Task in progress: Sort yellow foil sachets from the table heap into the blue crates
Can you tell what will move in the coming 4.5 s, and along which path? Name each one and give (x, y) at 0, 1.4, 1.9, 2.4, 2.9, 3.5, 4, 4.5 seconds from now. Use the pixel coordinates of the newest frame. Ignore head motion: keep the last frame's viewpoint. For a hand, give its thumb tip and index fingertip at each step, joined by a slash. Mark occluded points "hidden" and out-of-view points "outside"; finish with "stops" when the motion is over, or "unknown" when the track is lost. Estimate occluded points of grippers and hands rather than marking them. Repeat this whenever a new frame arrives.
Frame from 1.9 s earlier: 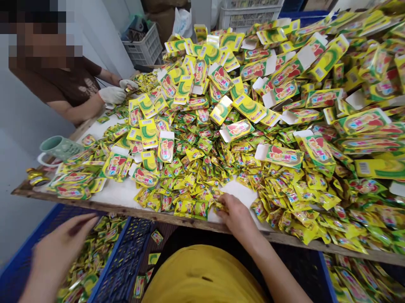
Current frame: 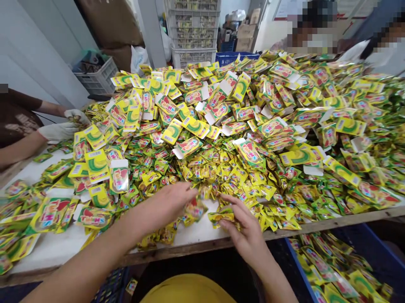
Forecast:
small yellow-green carton: (194, 209) (190, 227) (197, 231) (193, 234) (194, 227) (196, 230) (126, 278) hidden
bunch of yellow foil sachets: (221, 217) (193, 220) hidden hidden hidden hidden hidden hidden
bunch of yellow foil sachets: hidden hidden hidden hidden hidden hidden (214, 158) (202, 198)
left hand: (187, 204)/(197, 200) (198, 230)/(198, 221) (193, 230)/(201, 220) (193, 239)/(196, 220) (193, 216)/(196, 210) (195, 235)/(204, 223) (130, 262)/(138, 249) unknown
right hand: (219, 221)/(217, 219) (194, 223)/(189, 223) (206, 218)/(203, 218) (195, 234)/(196, 230) (194, 218)/(195, 213) (208, 201)/(202, 202) (216, 157)/(215, 156) (203, 191)/(206, 192)

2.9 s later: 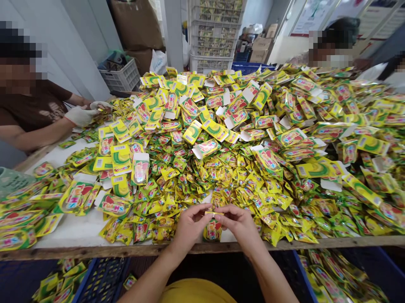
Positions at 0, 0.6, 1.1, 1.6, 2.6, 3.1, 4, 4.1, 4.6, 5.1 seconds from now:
small yellow-green carton: (213, 226) (214, 229) (147, 266) hidden hidden hidden hidden hidden hidden hidden
small yellow-green carton: (207, 149) (207, 149) (207, 149) (207, 149) (209, 149) (213, 204) (211, 228) stops
bunch of yellow foil sachets: hidden hidden (232, 161) (219, 198) (211, 224) (221, 215) (215, 215) (213, 217) hidden hidden
left hand: (212, 214)/(214, 209) (213, 234)/(223, 222) (152, 251)/(157, 240) unknown
right hand: (215, 216)/(214, 212) (227, 201)/(221, 202) (234, 160)/(232, 159) (221, 191)/(223, 193) (213, 224)/(210, 219) (217, 215)/(213, 208) (223, 214)/(218, 217) (222, 216)/(216, 220) (218, 224)/(214, 225) (227, 224)/(223, 217)

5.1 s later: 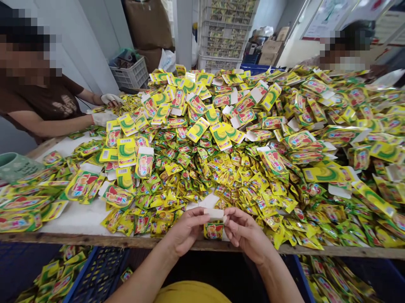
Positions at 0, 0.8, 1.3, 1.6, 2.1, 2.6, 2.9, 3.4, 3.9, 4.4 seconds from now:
small yellow-green carton: (214, 226) (214, 224) (213, 225) (212, 228) (128, 244) hidden hidden hidden hidden hidden
bunch of yellow foil sachets: hidden hidden hidden hidden (220, 207) (182, 151) (183, 159) (212, 188) (216, 198) (230, 204)
left hand: (214, 220)/(217, 214) (214, 211)/(216, 205) (215, 213)/(216, 211) (215, 224)/(218, 218) (132, 228)/(132, 221) (40, 276)/(47, 275) (117, 210)/(121, 205) (207, 190)/(207, 182) (213, 197)/(209, 195) (225, 205)/(222, 200)
right hand: (230, 221)/(226, 215) (221, 211)/(217, 208) (219, 214)/(218, 211) (222, 221)/(217, 218) (221, 211)/(222, 207) (181, 158)/(180, 153) (182, 161)/(185, 156) (210, 186)/(209, 183) (218, 193)/(216, 189) (231, 205)/(227, 202)

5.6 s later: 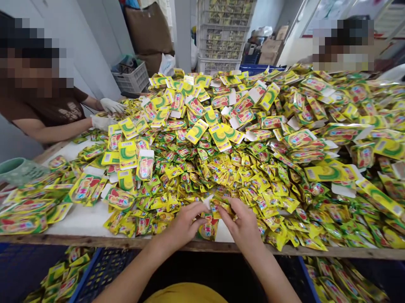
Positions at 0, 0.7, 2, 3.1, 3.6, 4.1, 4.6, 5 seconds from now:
bunch of yellow foil sachets: (221, 207) (212, 215) hidden hidden hidden hidden hidden hidden
bunch of yellow foil sachets: hidden hidden hidden hidden hidden (247, 223) (209, 210) (209, 212)
right hand: (221, 206)/(219, 199) (217, 219)/(210, 215) (214, 226)/(210, 223) (216, 212)/(213, 208) (217, 219)/(212, 215) (253, 226)/(254, 225) (212, 208)/(203, 204) (210, 211)/(213, 208)

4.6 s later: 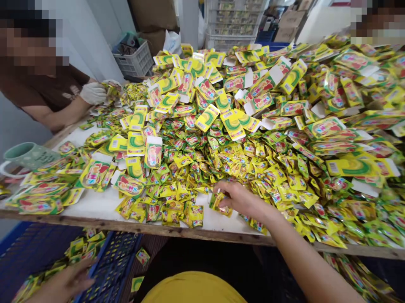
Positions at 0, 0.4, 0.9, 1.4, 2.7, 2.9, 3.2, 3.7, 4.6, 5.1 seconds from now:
small yellow-green carton: (207, 118) (207, 118) (211, 118) (217, 200) (217, 212) (214, 215) (214, 217) (213, 216) (112, 247) hidden
bunch of yellow foil sachets: (221, 203) (219, 204) (223, 218) (267, 189) (216, 203) hidden hidden hidden hidden hidden
right hand: (224, 201)/(215, 196) (220, 202)/(223, 200) (224, 218)/(223, 205) (262, 185)/(270, 179) (219, 204)/(217, 205) (222, 208)/(220, 201) (222, 209)/(220, 210) (216, 203)/(215, 200) (191, 157)/(190, 152) (201, 179)/(200, 160)

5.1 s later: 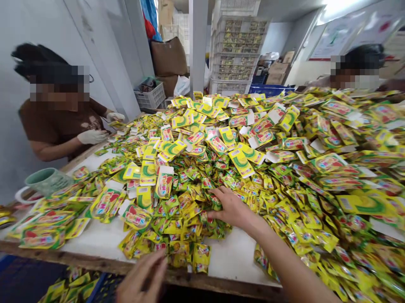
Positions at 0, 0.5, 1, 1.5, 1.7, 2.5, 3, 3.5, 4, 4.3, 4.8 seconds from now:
small yellow-green carton: (241, 163) (241, 163) (241, 163) (243, 208) (247, 254) (232, 255) (247, 261) (243, 269) (246, 266) (243, 269) (236, 262)
bunch of yellow foil sachets: hidden hidden hidden hidden hidden (272, 229) (280, 270) (289, 260) (262, 256) (246, 247) hidden
left hand: (160, 268)/(164, 254) (217, 227)/(224, 208) (227, 234)/(230, 211) (196, 237)/(215, 224) (196, 242)/(213, 234) (210, 253)/(211, 249) (244, 269)/(236, 260) (236, 280)/(246, 256) (240, 263)/(238, 244) (249, 275)/(236, 248) (235, 258)/(236, 247)
right hand: (209, 211)/(208, 190) (219, 174)/(217, 169) (251, 169)/(257, 159) (246, 200)/(238, 191) (267, 219)/(258, 202) (266, 235)/(266, 230) (282, 277)/(278, 262) (282, 265)/(284, 253) (253, 252)/(259, 266) (250, 245)/(250, 244) (242, 250)/(234, 242)

